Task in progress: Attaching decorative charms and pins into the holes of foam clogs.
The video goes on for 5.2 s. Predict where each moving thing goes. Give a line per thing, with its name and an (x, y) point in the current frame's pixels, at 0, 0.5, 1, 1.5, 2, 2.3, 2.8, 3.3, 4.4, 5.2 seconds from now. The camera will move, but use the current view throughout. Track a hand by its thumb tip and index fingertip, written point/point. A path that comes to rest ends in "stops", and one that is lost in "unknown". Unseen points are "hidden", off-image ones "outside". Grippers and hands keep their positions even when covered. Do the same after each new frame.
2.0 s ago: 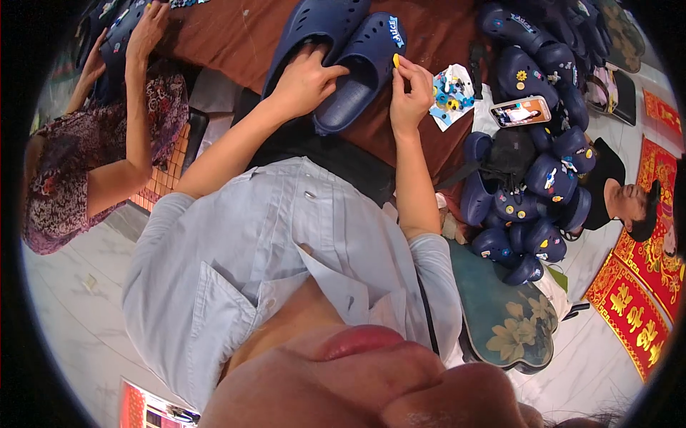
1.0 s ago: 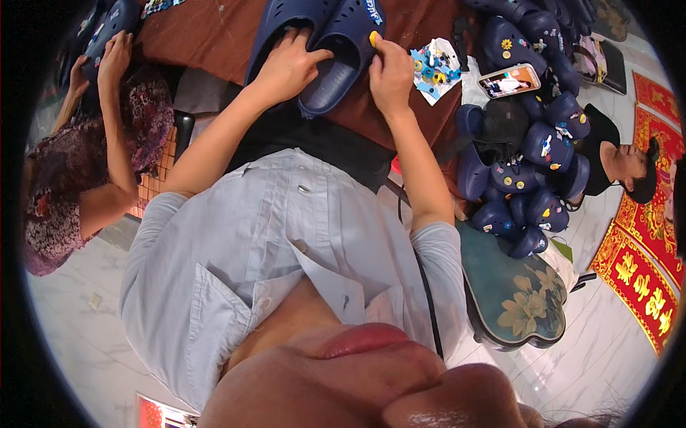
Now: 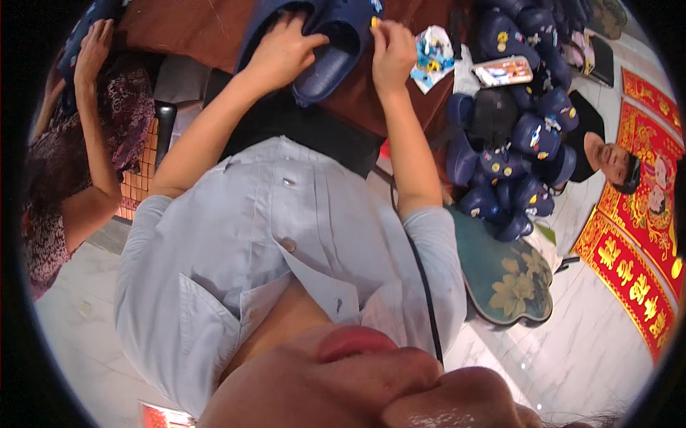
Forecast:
navy foam clog: (277, 17) (250, 41) (273, 22) (280, 6) outside (286, 1) (288, 1) (289, 4) (293, 8) (288, 12)
round yellow charm: hidden hidden hidden hidden hidden hidden (398, 20) outside outside outside
right hand: (373, 31)/(380, 27) (369, 27)/outside (371, 27)/outside (477, 47)/(522, 49) (446, 56)/(452, 50) (412, 51)/(417, 43) (397, 19)/(404, 18) outside outside (363, 1)/outside

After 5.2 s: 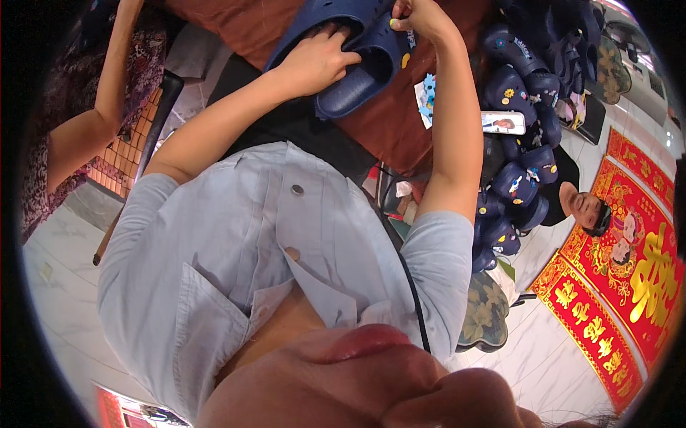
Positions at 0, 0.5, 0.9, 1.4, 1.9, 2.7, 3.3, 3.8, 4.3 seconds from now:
small blue charm: hidden hidden hidden hidden (458, 94) (381, 26) (381, 29) (381, 31) hidden
left hand: (341, 70)/(358, 59) (341, 63)/(357, 54) (338, 59)/(356, 50) (332, 54)/(352, 45) (332, 56)/(351, 47) (342, 66)/(357, 55) (345, 70)/(360, 57) (349, 71)/(360, 59) (343, 65)/(357, 53)
right hand: (396, 29)/(401, 20) (395, 25)/(400, 13) (466, 53)/(471, 49) (446, 101)/(456, 94) (455, 93)/(460, 95) (387, 32)/(386, 27) (382, 43)/(379, 40) (391, 48)/(388, 34) (374, 39)/(377, 35)

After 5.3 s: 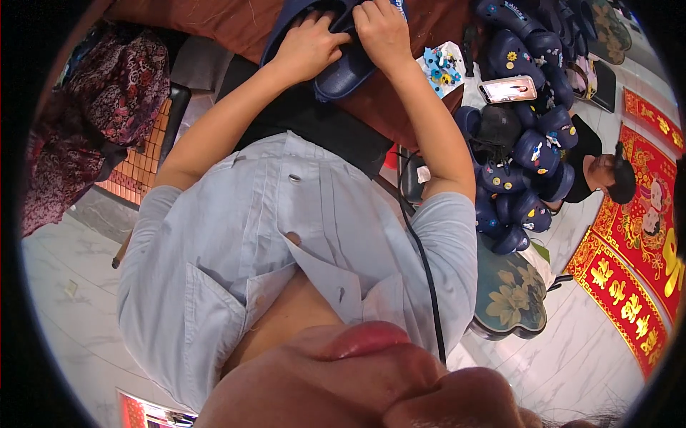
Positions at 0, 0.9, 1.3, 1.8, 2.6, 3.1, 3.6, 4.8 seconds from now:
navy foam clog: (303, 13) (303, 15) (296, 14) (300, 13) (302, 16) (304, 9) (305, 10) (319, 4)
left hand: (335, 50)/(349, 37) (332, 49)/(348, 41) (342, 39)/(355, 27) (352, 48)/(361, 29) (356, 45)/(365, 26) (353, 47)/(364, 28) (353, 49)/(363, 29) (340, 44)/(349, 24)
right hand: (361, 21)/(365, 16) (377, 18)/(376, 13) (379, 28)/(377, 12) (386, 31)/(383, 11) (381, 32)/(389, 12) (387, 20)/(392, 15) (385, 26)/(387, 13) (364, 31)/(374, 18)

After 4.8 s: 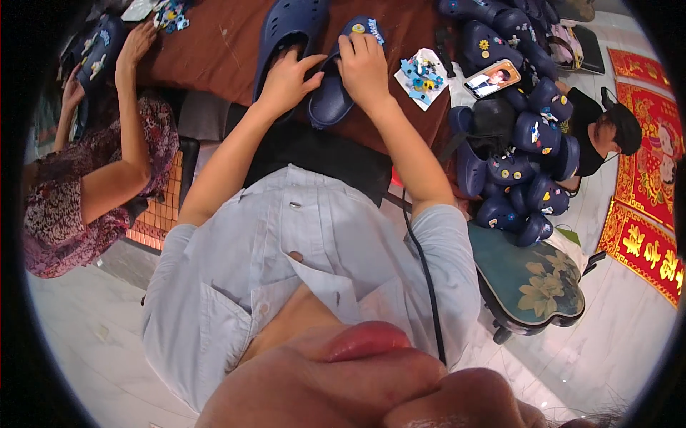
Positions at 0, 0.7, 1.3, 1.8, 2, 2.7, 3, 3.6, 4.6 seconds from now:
navy foam clog: (288, 43) (301, 39) (311, 48) (298, 51) (298, 51) (299, 53) (299, 52) (306, 53) (287, 50)
navy foam clog with lettering: (343, 75) (353, 62) stops
white rocket charm: hidden hidden (428, 50) (324, 76) (283, 4) outside outside outside (282, 3)
left hand: (321, 75)/(325, 55) (313, 76)/(313, 56) (295, 81)/(303, 58) (318, 81)/(317, 67) (276, 10)/(278, 5) (303, 3)/outside (293, 8)/(302, 1) (292, 7)/(294, 7) outside
right hand: (339, 58)/(345, 44) (424, 87)/(429, 79) (421, 56)/(427, 53) (339, 88)/(333, 78) (307, 91)/(304, 67) (298, 87)/(297, 69) (296, 88)/(294, 69) (295, 87)/(295, 70) (280, 90)/(278, 74)

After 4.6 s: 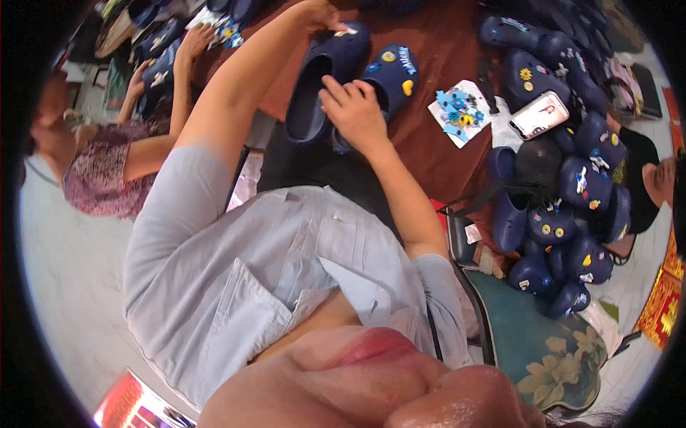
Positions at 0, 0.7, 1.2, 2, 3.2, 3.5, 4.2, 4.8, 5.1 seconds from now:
navy foam clog: (326, 75) (337, 69) (325, 81) (331, 77) (326, 82) (332, 80) (343, 77) (331, 79) (337, 74)
white rocket charm: (345, 31) (356, 26) (360, 27) (353, 26) (360, 29) (357, 32) (358, 32) (348, 31) (348, 31)
left hand: (322, 23)/(321, 20) (359, 25)/(359, 17) (362, 32)/(354, 25) (349, 25)/(348, 21) (359, 29)/(354, 25) (353, 34)/(354, 27) (345, 31)/(349, 28) (347, 33)/(349, 26) (349, 38)/(356, 29)
right hand: (319, 112)/(318, 96) (333, 105)/(336, 94) (338, 109)/(339, 96) (332, 108)/(335, 99) (338, 105)/(339, 95) (335, 108)/(335, 99) (334, 105)/(336, 97) (329, 109)/(332, 99) (335, 108)/(334, 99)

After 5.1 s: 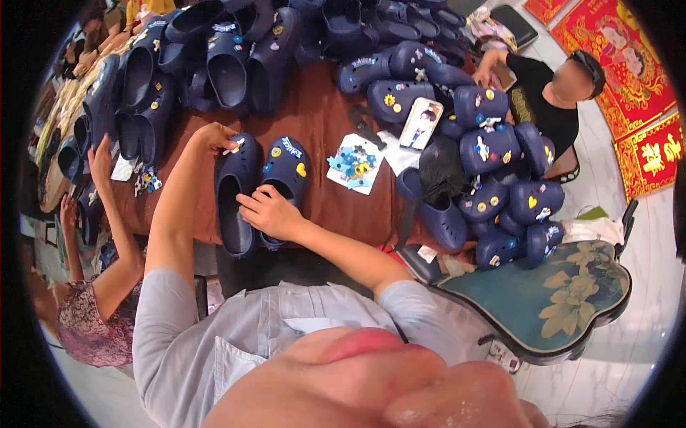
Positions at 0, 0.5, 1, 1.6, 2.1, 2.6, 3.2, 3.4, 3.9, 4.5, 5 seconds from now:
navy foam clog: (237, 190) (239, 190) (242, 196) (234, 171) (236, 172) (237, 192) (244, 189) (242, 194) (246, 194) (248, 199) (240, 203)
blue and white figure charm: hidden hidden hidden hidden hidden (218, 136) (226, 159) (222, 162) hidden hidden hidden
left hand: (239, 150)/(241, 139) (239, 143)/(241, 132) (255, 137)/(256, 123) (334, 166)/(342, 153) (338, 161)/(342, 152) (218, 148)/(219, 143) (222, 163)/(223, 163) (220, 168)/(221, 167) (223, 163)/(223, 165) (219, 178)/(215, 178) (226, 173)/(221, 171)
right hand: (252, 218)/(247, 211) (251, 219)/(248, 213) (253, 218)/(252, 212) (248, 216)/(247, 192) (256, 214)/(250, 195) (249, 220)/(247, 214) (254, 218)/(253, 212) (253, 221)/(251, 216) (259, 214)/(254, 208) stops

